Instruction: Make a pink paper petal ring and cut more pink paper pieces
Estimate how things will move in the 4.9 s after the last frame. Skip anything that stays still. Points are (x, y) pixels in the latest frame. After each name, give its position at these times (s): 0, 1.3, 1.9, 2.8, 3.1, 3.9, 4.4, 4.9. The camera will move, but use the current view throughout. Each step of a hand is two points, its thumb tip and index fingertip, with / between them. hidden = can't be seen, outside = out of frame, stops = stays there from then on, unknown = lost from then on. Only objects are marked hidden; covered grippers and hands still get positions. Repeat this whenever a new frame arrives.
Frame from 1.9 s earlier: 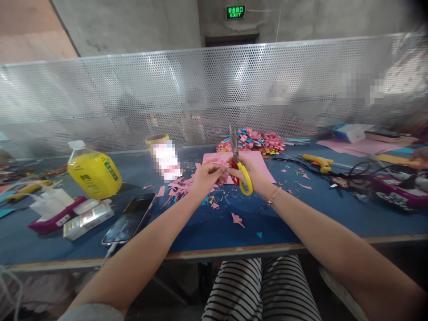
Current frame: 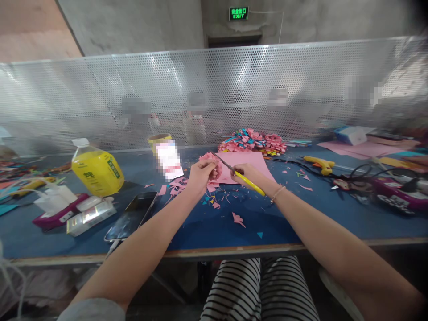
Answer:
scissors with yellow and red handles: (236, 173) (236, 168) (238, 162) (235, 171) stops
pink paper petal ring: (211, 166) (224, 172) (218, 167) (209, 165) stops
left hand: (218, 163)/(219, 164) (225, 182)/(230, 187) (223, 169)/(224, 171) (217, 162)/(216, 164) (219, 163)/(219, 166) (219, 166)/(219, 167) stops
right hand: (235, 176)/(233, 179) (230, 174)/(231, 170) (228, 169)/(232, 165) (228, 175)/(233, 175) stops

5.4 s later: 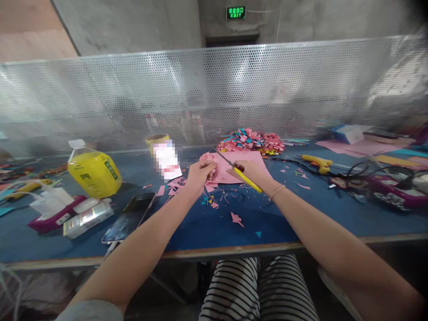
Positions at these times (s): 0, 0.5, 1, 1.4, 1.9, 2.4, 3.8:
pink paper petal ring: (209, 165) (214, 168) (221, 169) (222, 170) (220, 169) (215, 167) (210, 162)
left hand: (217, 165)/(217, 166) (219, 173)/(222, 173) (224, 179)/(227, 181) (225, 178)/(228, 179) (228, 171)/(229, 173) (221, 165)/(221, 169) (218, 163)/(217, 168)
right hand: (228, 170)/(236, 174) (230, 164)/(233, 168) (228, 172)/(229, 166) (229, 173)/(229, 167) (226, 172)/(226, 166) (227, 171)/(230, 165) (226, 173)/(228, 176)

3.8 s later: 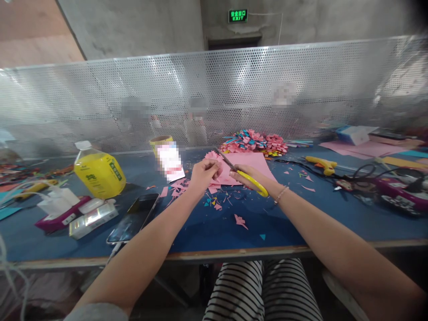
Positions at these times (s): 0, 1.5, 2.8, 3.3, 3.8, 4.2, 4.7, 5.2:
scissors with yellow and red handles: (237, 171) (236, 173) (244, 164) (239, 166) (240, 167) (234, 172) (243, 163) (243, 166)
pink paper petal ring: (213, 163) (213, 165) (220, 170) (224, 167) (220, 168) (216, 166) (191, 157) (212, 158)
left hand: (222, 164)/(221, 170) (222, 165)/(223, 169) (226, 176)/(227, 178) (226, 178)/(231, 178) (229, 170)/(230, 173) (228, 169)/(226, 171) (202, 156)/(203, 157) (219, 168)/(223, 168)
right hand: (229, 175)/(232, 177) (228, 175)/(233, 179) (235, 165)/(239, 170) (230, 172)/(236, 171) (231, 172)/(233, 173) (231, 174)/(235, 173) (242, 171)/(243, 161) (242, 171)/(241, 162)

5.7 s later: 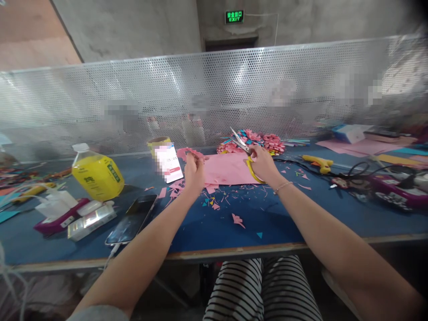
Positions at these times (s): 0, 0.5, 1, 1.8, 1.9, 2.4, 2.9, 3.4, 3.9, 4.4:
scissors with yellow and red handles: (250, 152) (238, 167) (231, 173) (232, 174) (232, 174) (230, 173) (230, 173) (241, 163) (240, 163) (234, 171)
pink paper petal ring: (191, 156) (200, 159) (209, 166) (210, 165) (210, 165) (211, 166) (211, 165) (223, 167) (223, 168) (208, 164)
left hand: (202, 159)/(202, 158) (209, 161)/(208, 163) (216, 162)/(217, 168) (217, 163)/(218, 167) (217, 164)/(218, 167) (216, 167)/(219, 167) (217, 164)/(218, 168) (224, 176)/(227, 177) (227, 176)/(227, 177) (216, 164)/(216, 167)
right hand: (245, 159)/(248, 152) (233, 167)/(231, 175) (223, 178)/(228, 179) (223, 178)/(227, 180) (223, 178)/(227, 180) (221, 176)/(225, 180) (221, 175)/(227, 181) (228, 169)/(232, 165) (228, 171)/(231, 166) (224, 175)/(228, 175)

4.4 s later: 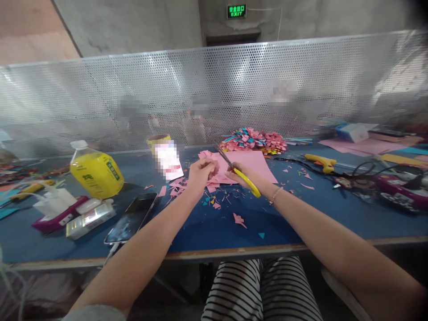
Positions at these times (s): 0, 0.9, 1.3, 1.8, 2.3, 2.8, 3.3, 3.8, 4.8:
scissors with yellow and red handles: (235, 169) (233, 172) (232, 172) (239, 164) (240, 160) (241, 161) (240, 162) (243, 160) (243, 159)
pink paper petal ring: (209, 162) (211, 163) (212, 163) (211, 163) (219, 166) (210, 163) (213, 163) (225, 168) (219, 166)
left hand: (217, 162)/(217, 166) (220, 166)/(220, 170) (220, 165)/(220, 169) (221, 164)/(220, 168) (225, 164)/(223, 170) (219, 162)/(218, 168) (223, 168)/(221, 170) (230, 180)/(232, 179) (226, 170)/(225, 172)
right hand: (225, 174)/(229, 174) (224, 175)/(227, 178) (223, 173)/(229, 179) (228, 167)/(234, 171) (226, 171)/(231, 162) (231, 174)/(232, 166) (231, 169)/(235, 167) (230, 170)/(234, 163) (229, 168)/(234, 159)

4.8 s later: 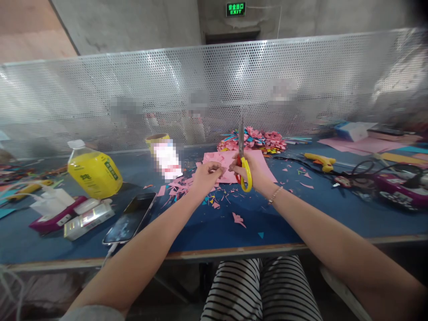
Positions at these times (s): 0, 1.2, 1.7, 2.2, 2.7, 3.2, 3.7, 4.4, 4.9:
scissors with yellow and red handles: (242, 158) (238, 167) (237, 170) (238, 171) (286, 166) stops
pink paper petal ring: (219, 165) (209, 157) (215, 159) (212, 160) (213, 157) (219, 163) (229, 175) (229, 170) (225, 167)
left hand: (225, 169)/(224, 171) (214, 165)/(211, 168) (217, 166)/(213, 167) (213, 164)/(211, 168) (216, 165)/(215, 167) (221, 171)/(217, 173) (226, 182)/(223, 183) (228, 182)/(229, 178) (220, 166)/(218, 165)
right hand: (229, 168)/(233, 158) (238, 175)/(236, 166) (240, 174)/(235, 167) (241, 174)/(237, 167) (285, 165)/(284, 164) (242, 155)/(240, 164) (229, 167)/(230, 173) (234, 171)/(235, 169) (234, 168)/(232, 166)

